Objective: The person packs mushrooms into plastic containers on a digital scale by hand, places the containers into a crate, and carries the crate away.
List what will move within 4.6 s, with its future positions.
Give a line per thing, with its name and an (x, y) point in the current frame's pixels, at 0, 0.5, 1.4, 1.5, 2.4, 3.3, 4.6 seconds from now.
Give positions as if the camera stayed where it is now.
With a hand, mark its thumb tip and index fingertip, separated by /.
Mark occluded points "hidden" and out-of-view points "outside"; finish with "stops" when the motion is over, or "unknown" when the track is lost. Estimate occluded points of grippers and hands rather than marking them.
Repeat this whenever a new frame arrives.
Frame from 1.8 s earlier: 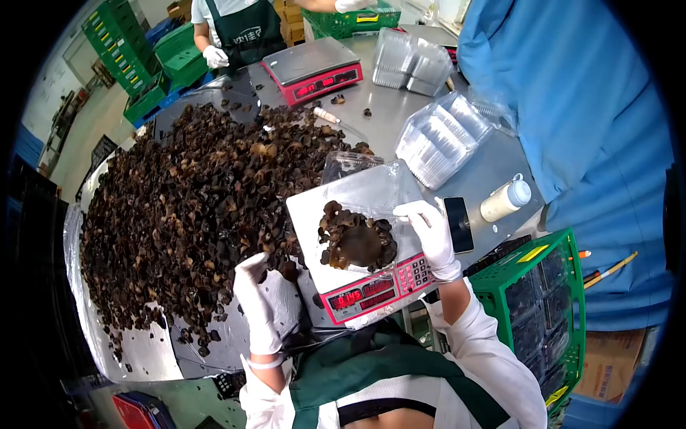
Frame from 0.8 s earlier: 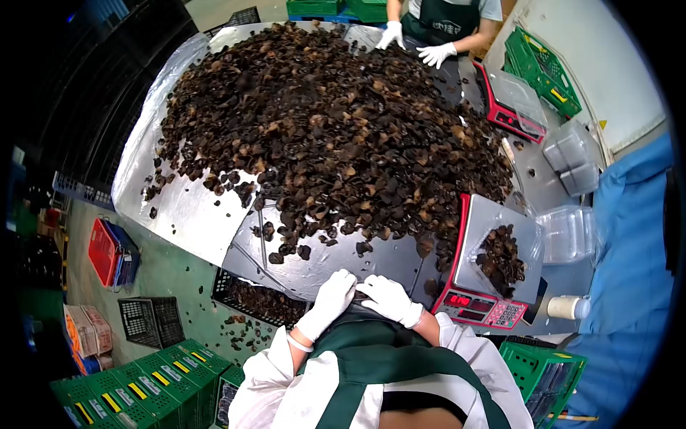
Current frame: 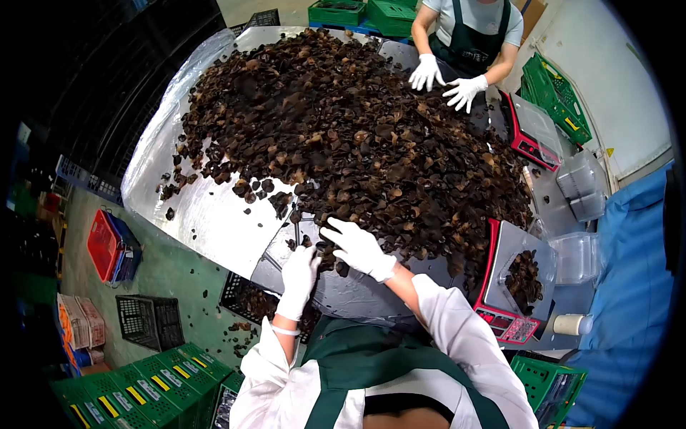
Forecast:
handful of dark mushrooms: hidden hidden (393, 272) (398, 272) (416, 284) (548, 280) hidden
left hand: (320, 259)/(314, 251) (294, 265)/(291, 266) (323, 285)/(319, 280) (339, 283)/(335, 276) (245, 271)/(242, 270) (425, 271)/(428, 259) (496, 285)/(494, 277)
right hand: (335, 252)/(326, 230) (390, 263)/(383, 255) (404, 264)/(388, 256) (411, 266)/(394, 257) (422, 268)/(414, 270) (551, 296)/(552, 286) (537, 314)/(550, 302)

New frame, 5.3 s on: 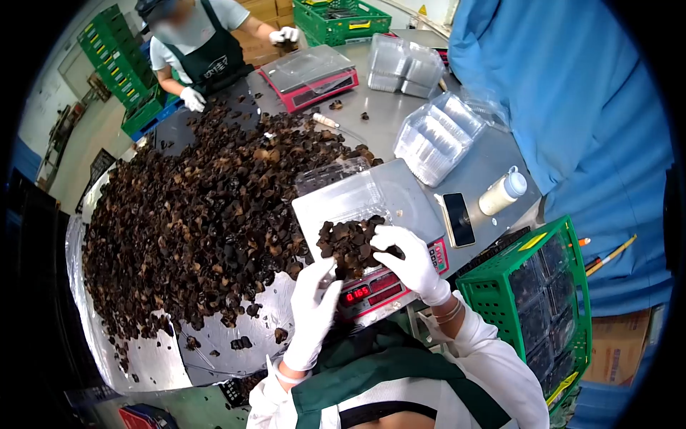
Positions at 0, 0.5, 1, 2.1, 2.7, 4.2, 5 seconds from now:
clear plastic clamshell container: (353, 236) (357, 234) (355, 248) (599, 304) (584, 296) hidden hidden
left hand: (339, 285)/(331, 263) (342, 280)/(332, 255) (313, 283)/(310, 265) (384, 277)/(378, 262) (404, 288)/(410, 285) (212, 349)/(210, 340) (225, 275)/(202, 254)
right hand: (378, 257)/(380, 247) (395, 204)/(394, 189) (395, 241)/(400, 222) (607, 330)/(610, 328) (591, 295)/(598, 287) (385, 293)/(377, 262) (234, 282)/(209, 252)

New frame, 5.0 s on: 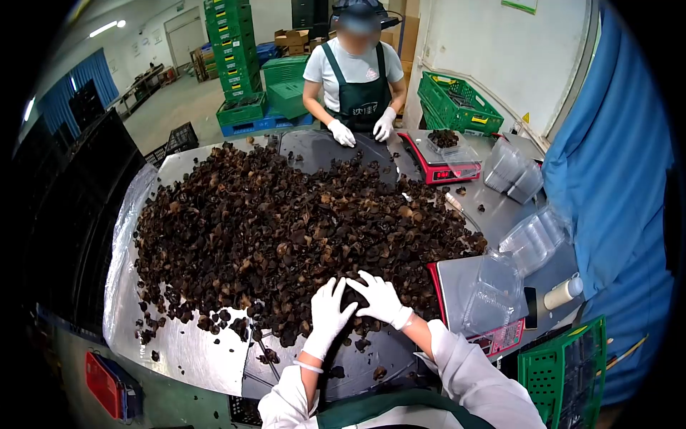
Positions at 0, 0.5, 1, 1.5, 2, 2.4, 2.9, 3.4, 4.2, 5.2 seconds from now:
handful of dark mushrooms: hidden hidden hidden hidden (379, 356) (407, 349) (482, 314) (511, 314) (511, 314) hidden
handful of dark mushrooms: hidden hidden hidden hidden (341, 354) (346, 349) (423, 316) (501, 301) hidden hidden
left hand: (355, 305)/(342, 279) (361, 349)/(362, 335) (358, 360)/(350, 338) (351, 380)/(338, 355) (355, 374)/(356, 355) (335, 338)/(342, 329) (403, 301)/(428, 293) (506, 287)/(507, 286) (352, 340)/(353, 334) (329, 377)/(332, 369)
right hand: (359, 314)/(349, 279) (378, 352)/(372, 334) (395, 362)/(406, 329) (388, 367)/(391, 335) (381, 372)/(373, 354) (409, 335)/(398, 326) (493, 299)/(486, 286) (516, 289)/(519, 277) (521, 313)/(525, 302) (389, 366)/(386, 362)

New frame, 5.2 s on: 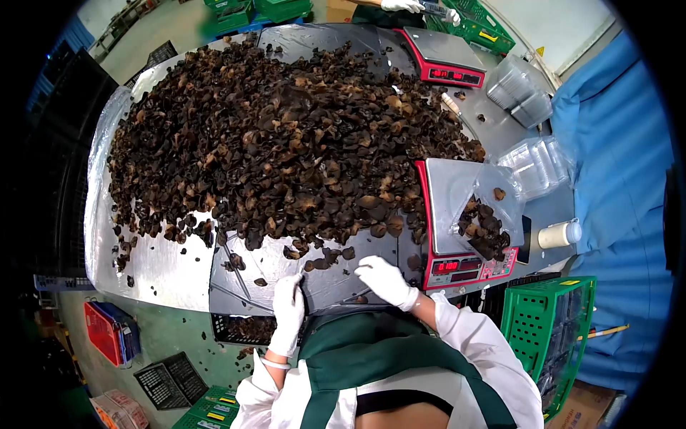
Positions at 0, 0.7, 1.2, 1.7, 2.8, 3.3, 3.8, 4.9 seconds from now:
left hand: (297, 287)/(299, 277) (316, 287)/(314, 274) (338, 290)/(334, 261) (347, 270)/(350, 255) (472, 199)/(472, 194) (460, 235)/(467, 219) (467, 215)/(471, 200) (418, 213)/(416, 206)
right hand: (364, 277)/(361, 272) (372, 280)/(362, 268) (373, 242)/(381, 215) (397, 233)/(393, 230) (539, 247)/(545, 231) (496, 236)/(501, 221) (488, 249)/(489, 232) (539, 210)/(536, 200)

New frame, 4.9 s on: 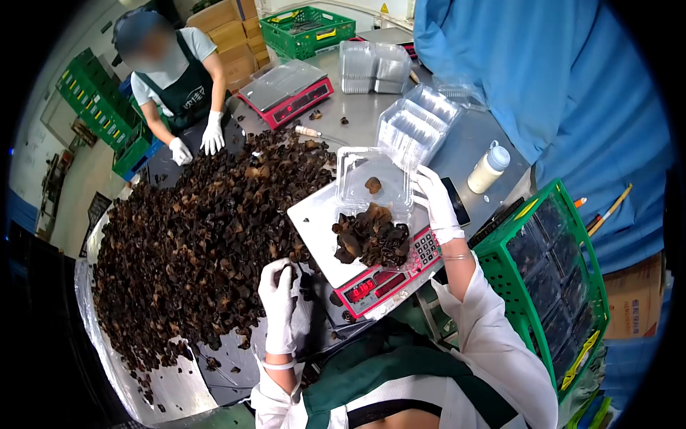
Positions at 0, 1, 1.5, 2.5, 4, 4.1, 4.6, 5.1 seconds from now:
clear plastic clamshell container: (373, 214) (368, 241) (378, 302) hidden hidden hidden hidden hidden
clear plastic clamshell container: hidden hidden hidden (411, 132) (365, 224) stops
left hand: (288, 269)/(286, 263) (333, 274)/(330, 272) (344, 279)/(347, 271) (368, 311)/(370, 299) (233, 321)/(209, 306) (230, 323)/(212, 311) (276, 359)/(266, 345) (278, 372)/(271, 361)
right hand: (421, 178)/(417, 168) (408, 261)/(405, 269) (412, 284)/(417, 250) (417, 143)/(416, 143) (233, 319)/(204, 291) (239, 316)/(218, 300) (287, 323)/(268, 308) (298, 351)/(283, 341)

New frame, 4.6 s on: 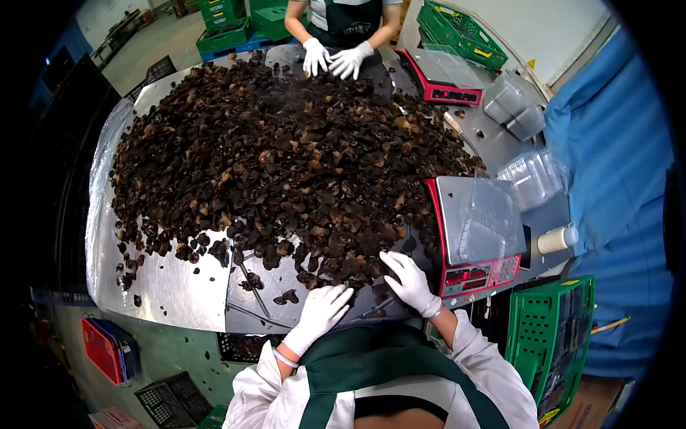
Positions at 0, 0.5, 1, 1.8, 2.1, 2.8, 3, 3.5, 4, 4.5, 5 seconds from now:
handful of dark mushrooms: hidden hidden (376, 288) (403, 259) (441, 250) (507, 232) (501, 231) (515, 232) (476, 245) stops
handful of dark mushrooms: hidden hidden hidden (323, 288) (420, 254) (565, 234) (562, 241) (562, 241) hidden hidden hidden
left hand: (346, 307)/(349, 289) (334, 322)/(337, 308) (345, 327)/(330, 292) (305, 281)/(302, 272) (385, 260)/(378, 233) (509, 241)/(517, 226) (501, 235)/(501, 230) (456, 253)/(455, 249) (328, 281)/(325, 275) (306, 319)/(299, 317) (311, 320)/(310, 315)
right hand: (388, 277)/(382, 253) (375, 308)/(368, 292) (365, 313)/(372, 271) (414, 247)/(401, 239) (458, 237)/(440, 225) (521, 226)/(517, 213) (512, 227)/(500, 216) (518, 241)/(519, 215) (478, 236)/(479, 224) (409, 297)/(409, 273) (355, 293)/(352, 281)

